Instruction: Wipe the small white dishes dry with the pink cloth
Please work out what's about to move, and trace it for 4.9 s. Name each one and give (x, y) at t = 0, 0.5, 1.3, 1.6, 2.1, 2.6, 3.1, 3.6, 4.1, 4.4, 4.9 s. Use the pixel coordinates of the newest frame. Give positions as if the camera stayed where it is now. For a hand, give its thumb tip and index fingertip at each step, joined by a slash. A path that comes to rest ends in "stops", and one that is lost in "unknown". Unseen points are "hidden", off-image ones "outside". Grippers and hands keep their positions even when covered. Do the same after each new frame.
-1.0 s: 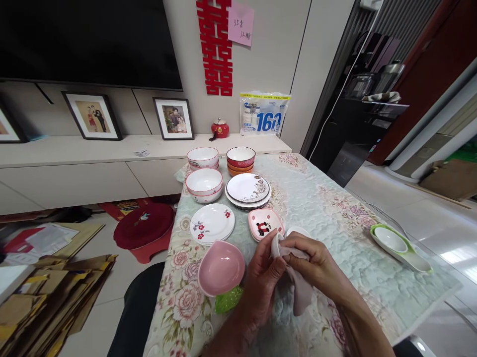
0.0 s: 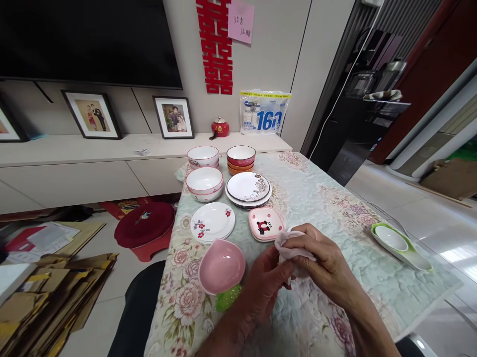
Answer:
small white dish: (285, 258) (296, 268) (277, 251) (279, 249) (279, 251) (278, 249) (279, 252) (277, 252) (277, 248) (281, 256) (282, 248)
pale pink cloth: (295, 255) (307, 258) (290, 258) (300, 270) (296, 271) (302, 290) (298, 270) (296, 272) (299, 276) (313, 283) (307, 265)
left hand: (298, 262)/(299, 250) (315, 288)/(297, 238) (287, 256)/(287, 233) (286, 257)/(285, 231) (292, 264)/(281, 231) (293, 268)/(281, 229) (281, 249)/(286, 236) (280, 248)/(288, 239) (278, 247)/(284, 230) (282, 252)/(290, 242) (292, 258)/(289, 246)
right hand: (292, 250)/(281, 249) (294, 240)/(291, 247) (283, 250)/(279, 253) (292, 261)/(289, 272) (290, 257)/(284, 263) (287, 254)/(284, 259) (295, 257)/(287, 262) (291, 262)/(286, 274) (282, 271)/(284, 273) (298, 263)/(295, 265) (295, 242)/(294, 235)

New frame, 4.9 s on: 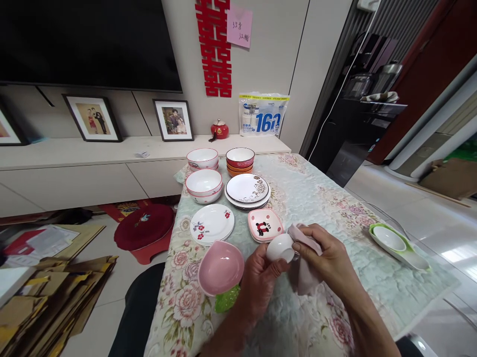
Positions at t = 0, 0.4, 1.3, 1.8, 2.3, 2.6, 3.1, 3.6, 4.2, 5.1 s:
small white dish: (280, 249) (271, 255) (276, 251) (282, 255) (278, 253) (276, 251) (281, 249) (276, 256) (287, 252) (280, 256)
pale pink cloth: (305, 265) (282, 258) (293, 265) (305, 273) (293, 264) (294, 263) (300, 269) (293, 267) (309, 273) (295, 266)
left hand: (290, 259)/(286, 247) (286, 260)/(288, 256) (288, 259)/(284, 256) (291, 261)/(289, 260) (287, 258)/(285, 255) (286, 257)/(284, 248) (287, 259)/(284, 251) (290, 259)/(287, 258) stops
right hand: (293, 242)/(292, 236) (275, 259)/(266, 259) (287, 241)/(285, 238) (294, 242)/(290, 240) (287, 244)/(278, 237) (287, 244)/(279, 236) (295, 233)/(286, 229) (283, 252)/(272, 244) (300, 234)/(291, 233) (287, 245)/(276, 237)

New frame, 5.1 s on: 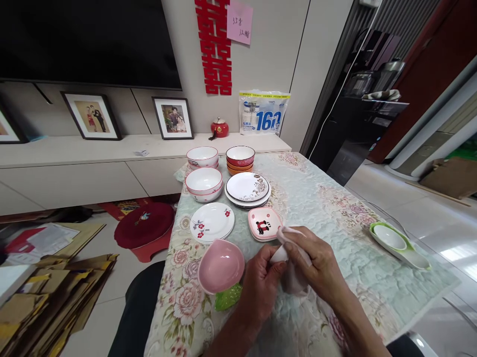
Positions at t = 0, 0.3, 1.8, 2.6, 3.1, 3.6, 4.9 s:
left hand: (288, 260)/(288, 260) (289, 259)/(286, 261) (291, 261)/(288, 264) (287, 255)/(283, 256) (286, 254)/(284, 246) (285, 256)/(284, 251) (286, 255)/(286, 257)
right hand: (287, 244)/(276, 235) (289, 240)/(278, 233) (291, 240)/(280, 233) (282, 251)/(278, 250) (295, 235)/(296, 230) (295, 235)/(294, 231) (287, 244)/(283, 243)

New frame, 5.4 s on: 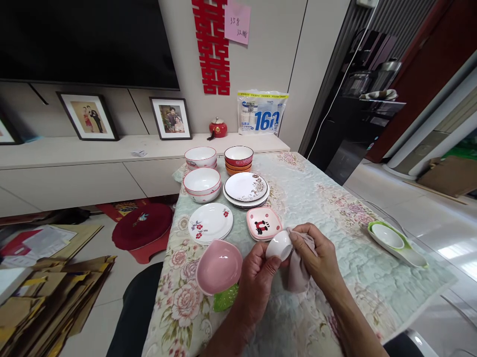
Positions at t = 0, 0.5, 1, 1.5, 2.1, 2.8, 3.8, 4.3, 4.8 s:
small white dish: (279, 247) (279, 249) (270, 242) (270, 242) (274, 245) (274, 247) (272, 246) (271, 245) (276, 248)
pale pink cloth: (298, 267) (298, 265) (293, 269) (288, 267) (296, 266) (294, 267) (289, 272) (301, 273) (305, 269)
left hand: (282, 254)/(283, 249) (284, 254)/(282, 250) (275, 246)/(275, 241) (276, 246)/(276, 242) (280, 249)/(279, 245) (280, 250)/(278, 244) (282, 251)/(280, 247) (273, 246)/(273, 242) (277, 248)/(277, 242)
right hand: (292, 234)/(293, 237) (292, 236)/(292, 241) (281, 249)/(281, 254) (281, 249)/(278, 249) (287, 245)/(284, 250) (286, 246)/(283, 250) (283, 249)/(279, 250) (290, 250)/(285, 249) (294, 243)/(293, 244)

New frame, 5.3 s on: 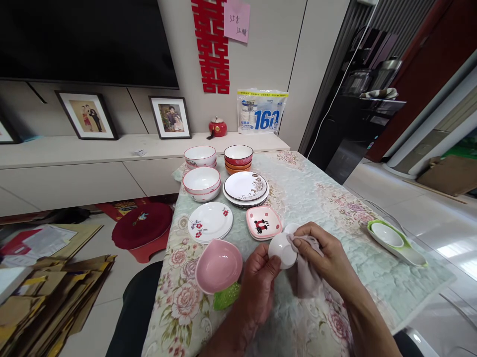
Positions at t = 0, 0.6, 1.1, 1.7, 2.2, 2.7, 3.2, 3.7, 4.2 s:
small white dish: (282, 251) (281, 248) (275, 252) (282, 266) (277, 249) (278, 252) (280, 268) (276, 263) (272, 255)
pale pink cloth: (306, 269) (311, 276) (303, 280) (299, 276) (302, 286) (301, 284) (297, 273) stops
left hand: (286, 254)/(285, 251) (278, 247)/(279, 236) (270, 243)/(273, 231) (275, 244)/(288, 249) (281, 255)/(278, 230) (281, 250)/(280, 232) (276, 244)/(288, 259) (284, 257)/(287, 254) (277, 250)/(277, 245)
right hand: (295, 239)/(294, 242) (295, 245)/(294, 242) (283, 258)/(279, 259) (284, 249)/(279, 250) (280, 255)/(281, 259) (284, 252)/(283, 257) (287, 244)/(281, 239) (285, 245)/(283, 250) (285, 243)/(289, 256)

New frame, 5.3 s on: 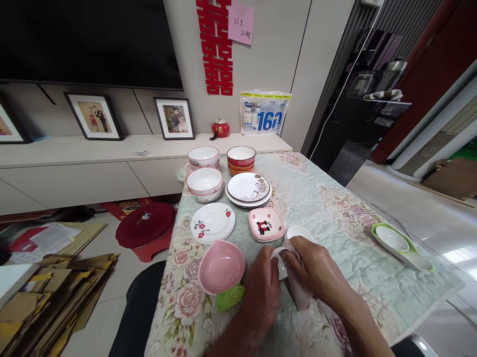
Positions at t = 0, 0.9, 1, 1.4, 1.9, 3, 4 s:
small white dish: (281, 264) (272, 256) (273, 254) (282, 253) (284, 255) (282, 256) (285, 260)
pale pink cloth: (298, 282) (299, 284) (305, 271) (299, 273) (305, 281) stops
left hand: (279, 257)/(284, 261) (271, 251)/(270, 243) (275, 251)/(273, 240) (299, 273)/(289, 233) (296, 265)/(293, 240) (294, 264)/(290, 241) (291, 259)/(300, 246)
right hand: (285, 249)/(293, 260) (287, 248)/(293, 262) (299, 240)/(297, 250) (293, 247)/(288, 245) (290, 257)/(285, 263) (288, 249)/(287, 257) (291, 252)/(287, 253)

